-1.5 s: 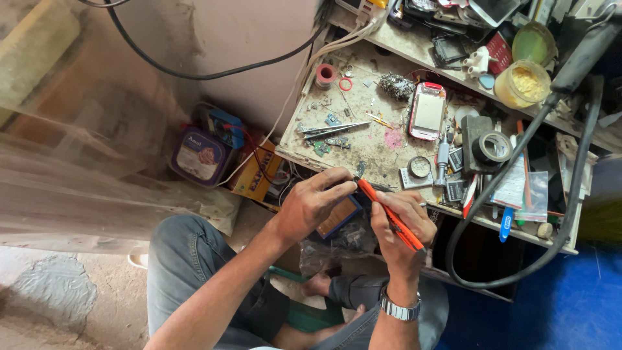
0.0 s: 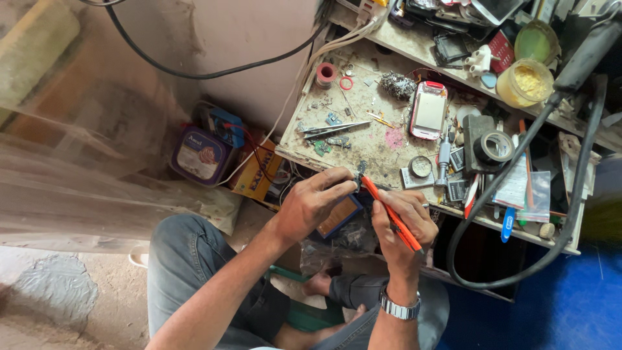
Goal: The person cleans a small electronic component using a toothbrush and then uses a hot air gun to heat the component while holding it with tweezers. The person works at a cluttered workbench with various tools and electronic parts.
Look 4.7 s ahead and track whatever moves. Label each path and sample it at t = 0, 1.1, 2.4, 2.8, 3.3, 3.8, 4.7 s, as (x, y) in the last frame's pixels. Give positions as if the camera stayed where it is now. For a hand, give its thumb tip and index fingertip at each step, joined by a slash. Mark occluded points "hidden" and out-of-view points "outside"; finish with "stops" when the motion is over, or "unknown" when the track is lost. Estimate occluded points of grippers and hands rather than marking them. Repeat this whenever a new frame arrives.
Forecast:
small circuit board: (360, 173) (363, 168) (351, 178) (346, 181) (342, 183) (345, 184) (349, 184)
orange utility knife: (391, 214) (397, 213) (384, 224) (378, 227) (374, 229) (377, 232) (383, 230)
left hand: (339, 197)/(349, 185) (346, 199)/(362, 181) (333, 211)/(348, 193) (327, 213)/(342, 196) (325, 215)/(338, 197) (326, 217)/(341, 199) (335, 215)/(345, 199)
right hand: (377, 202)/(380, 193) (386, 196)/(389, 187) (374, 207)/(376, 198) (368, 210)/(369, 202) (365, 211)/(365, 202) (368, 213)/(369, 206) (371, 212)/(374, 204)

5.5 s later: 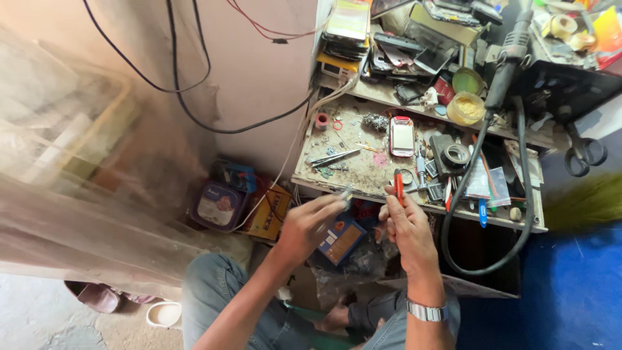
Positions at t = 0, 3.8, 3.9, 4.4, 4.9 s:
small circuit board: (346, 195) hidden hidden (360, 164) (351, 183)
orange utility knife: (398, 190) (438, 152) stops
clear spray bottle: hidden (455, 232) (445, 252) (418, 252) (398, 242)
left hand: (334, 217)/(340, 205) (340, 161)/(335, 158) (349, 162)/(342, 156) (354, 169)/(349, 165) (348, 178)/(344, 166)
right hand: (392, 199)/(384, 191) (429, 237)/(448, 202) (442, 245)/(462, 212) (420, 247)/(438, 218) (379, 229)/(422, 181)

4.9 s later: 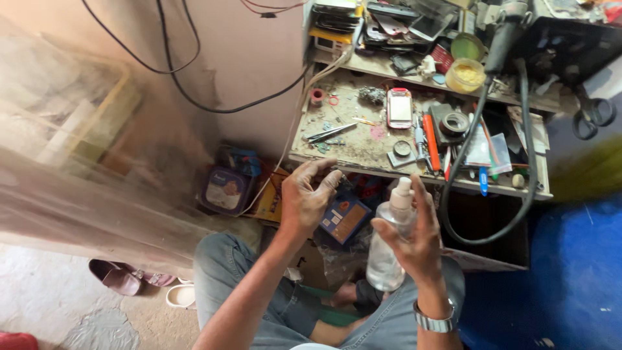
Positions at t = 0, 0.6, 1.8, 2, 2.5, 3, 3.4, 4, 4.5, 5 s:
small circuit board: (343, 179) (334, 187) (300, 193) (301, 199) (307, 223) (312, 245) (321, 247) (333, 228) (340, 204) (329, 199)
clear spray bottle: (392, 238) (360, 207) (425, 146) (433, 137) outside hidden hidden hidden hidden hidden
blue and white toothbrush: (483, 172) (483, 172) (483, 172) (483, 172) (483, 172) (483, 172) (483, 172) (499, 139) (387, 215) (359, 229)
left hand: (339, 173)/(336, 161) (328, 175)/(324, 173) (292, 178)/(286, 176) (296, 180)/(290, 178) unknown
right hand: (372, 225)/(416, 175) (339, 210)/(348, 171) (428, 124)/(422, 106) (463, 110)/(451, 88) outside outside (492, 143)/(497, 142) (497, 168)/(508, 167) (414, 245)/(413, 227) (381, 264)/(379, 247)

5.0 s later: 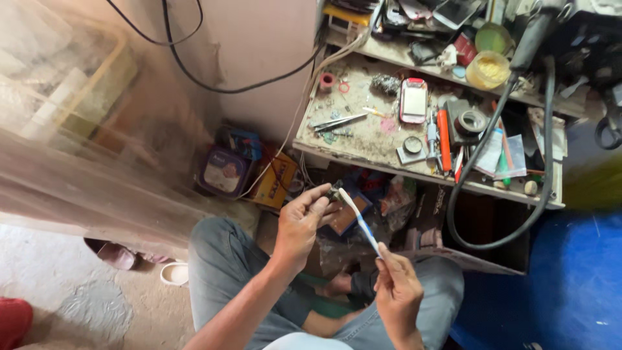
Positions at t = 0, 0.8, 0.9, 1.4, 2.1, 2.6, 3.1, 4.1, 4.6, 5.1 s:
small circuit board: (334, 191) (335, 197) (330, 190) (328, 200) (333, 206) (345, 241) (328, 215) (312, 210) (306, 203) (309, 200)
blue and white toothbrush: (363, 224) (353, 214) (338, 233) (344, 231) (355, 242) (377, 187) (373, 188) (334, 230) (327, 236) (325, 240)
left hand: (326, 199)/(333, 187) (326, 210)/(330, 191) (325, 210)/(329, 190) (317, 225)/(326, 199) (312, 220)/(326, 204) (342, 259)/(349, 227) (333, 237)/(332, 194) (300, 225)/(319, 183) (299, 221)/(321, 179) (299, 218)/(325, 177)
right hand: (382, 260)/(382, 243) (356, 250)/(358, 235) (351, 254)/(353, 236) (352, 266)/(345, 248) (364, 271)/(348, 256) (360, 224)/(354, 228) (369, 228)/(352, 222) (337, 266)/(335, 243) (335, 265)/(336, 242) (335, 262)/(337, 238)

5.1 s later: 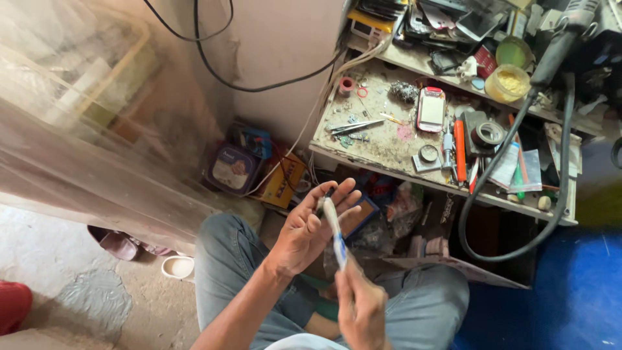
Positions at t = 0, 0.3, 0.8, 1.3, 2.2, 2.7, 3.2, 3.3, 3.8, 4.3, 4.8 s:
small circuit board: (324, 202) (322, 203) (307, 199) (312, 208) (311, 205) (324, 214) (329, 223) (326, 219) (330, 225) (330, 224) (327, 220)
blue and white toothbrush: (338, 243) (345, 227) (353, 234) (343, 232) (353, 232) (356, 251) (355, 241) (351, 242) (361, 237) (359, 252) (356, 250)
left hand: (314, 220)/(339, 181) (307, 220)/(336, 181) (285, 209)/(323, 185) (292, 220)/(327, 189) (289, 223)/(325, 191) (329, 236)/(321, 197) (332, 243)/(326, 202) (330, 239)/(325, 199) (334, 246)/(331, 205) stops
right hand: (344, 265)/(347, 242) (343, 262)/(345, 240) (355, 269)/(360, 242) (345, 263)/(349, 238) (356, 264)/(362, 239) (370, 278)/(372, 255) (368, 268)/(368, 248) (368, 268)/(367, 249) (377, 265)/(374, 245) (376, 270)/(373, 250) (375, 270)/(371, 253)

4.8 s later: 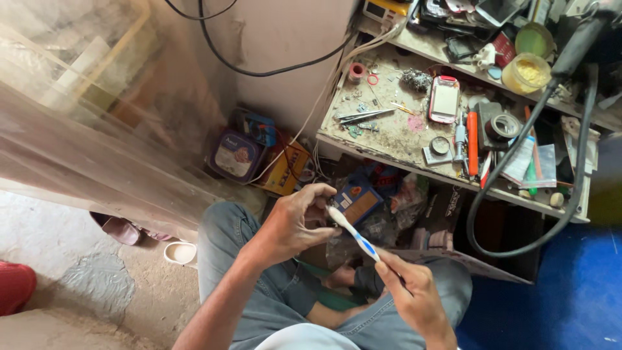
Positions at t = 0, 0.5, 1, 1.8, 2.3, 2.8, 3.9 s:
small circuit board: (332, 211) (333, 210) (347, 248) (348, 253) (348, 257) (349, 256) (345, 252)
blue and white toothbrush: (361, 241) (358, 232) (365, 221) (378, 216) stops
left hand: (340, 236)/(337, 195) (341, 230)/(335, 191) (353, 266)/(340, 222) (336, 262)/(332, 249) (335, 267)/(330, 253) stops
right hand: (379, 261)/(375, 244) (380, 263)/(375, 248) (363, 253)/(356, 255) (373, 245)/(362, 254) (372, 242)/(361, 255) (372, 242)/(359, 251) (364, 241)/(368, 259)

